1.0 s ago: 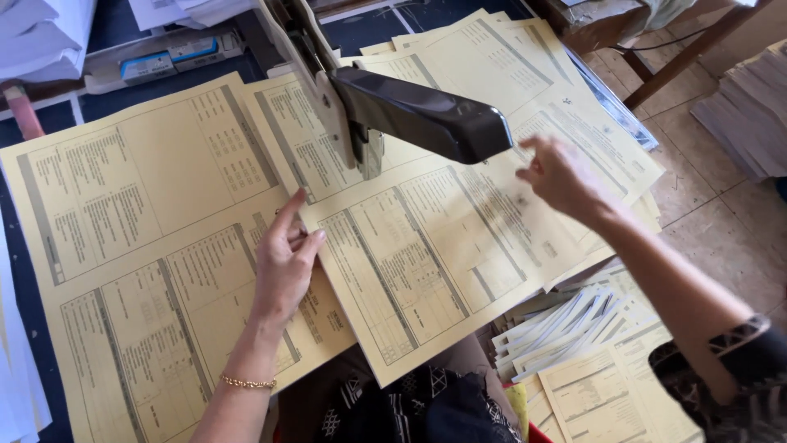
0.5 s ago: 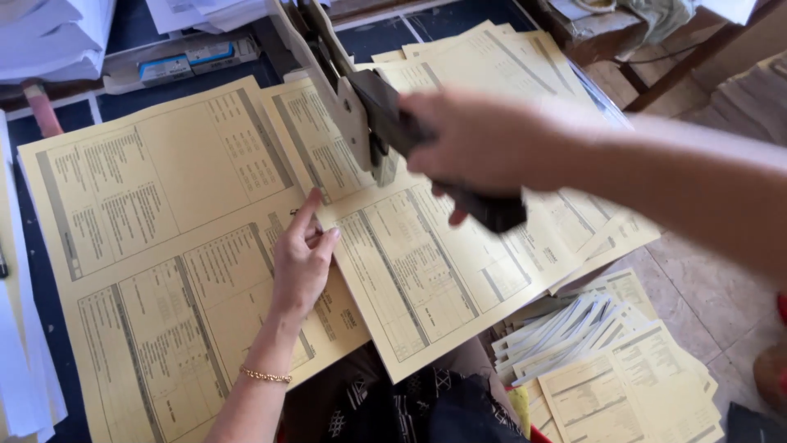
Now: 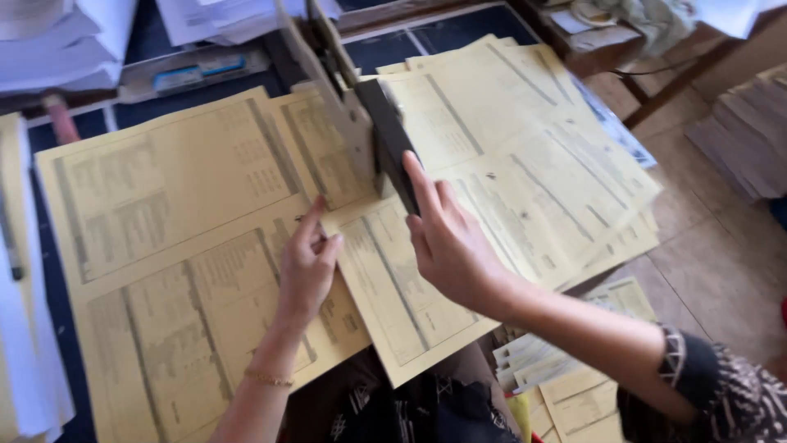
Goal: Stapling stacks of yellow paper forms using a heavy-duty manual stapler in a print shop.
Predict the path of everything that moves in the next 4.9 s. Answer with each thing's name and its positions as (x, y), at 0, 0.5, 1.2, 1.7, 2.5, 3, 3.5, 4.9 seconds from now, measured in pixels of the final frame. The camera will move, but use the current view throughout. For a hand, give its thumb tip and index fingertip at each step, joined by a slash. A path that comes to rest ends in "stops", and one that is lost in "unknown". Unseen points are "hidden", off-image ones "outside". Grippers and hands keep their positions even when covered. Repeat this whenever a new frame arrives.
black stapler lever handle: (406, 166) (452, 142) (452, 142) (452, 142) (452, 142) (452, 142) (434, 184) (447, 135)
set of yellow printed forms: (416, 203) (431, 215) (535, 188) (539, 177) stops
set of yellow printed forms: (191, 252) (191, 252) (210, 258) (244, 295) (360, 233) (352, 229) (348, 233) (419, 208)
left hand: (342, 241)/(326, 198) (347, 330)/(324, 262) (300, 371)/(310, 329) (357, 418)/(363, 391) (294, 304)/(287, 260) (287, 304)/(281, 261) (282, 305)/(275, 262) (354, 273)/(316, 222)
right hand: (413, 222)/(415, 159) (501, 316)/(496, 372) (634, 274)/(634, 291) (423, 305)/(394, 318) (481, 238)/(472, 232) (489, 209)/(480, 205) (432, 218)/(407, 148) (529, 213)/(530, 202)

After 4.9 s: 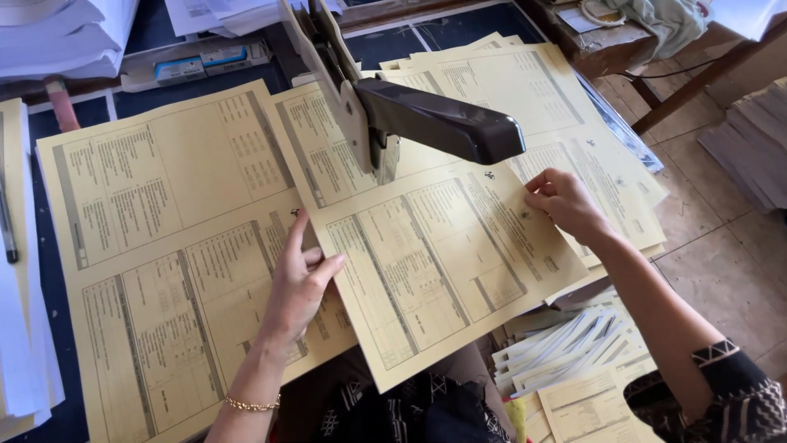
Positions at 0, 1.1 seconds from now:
black stapler lever handle: (443, 119) (407, 161)
right hand: (525, 201)/(527, 191) (406, 208)/(395, 152)

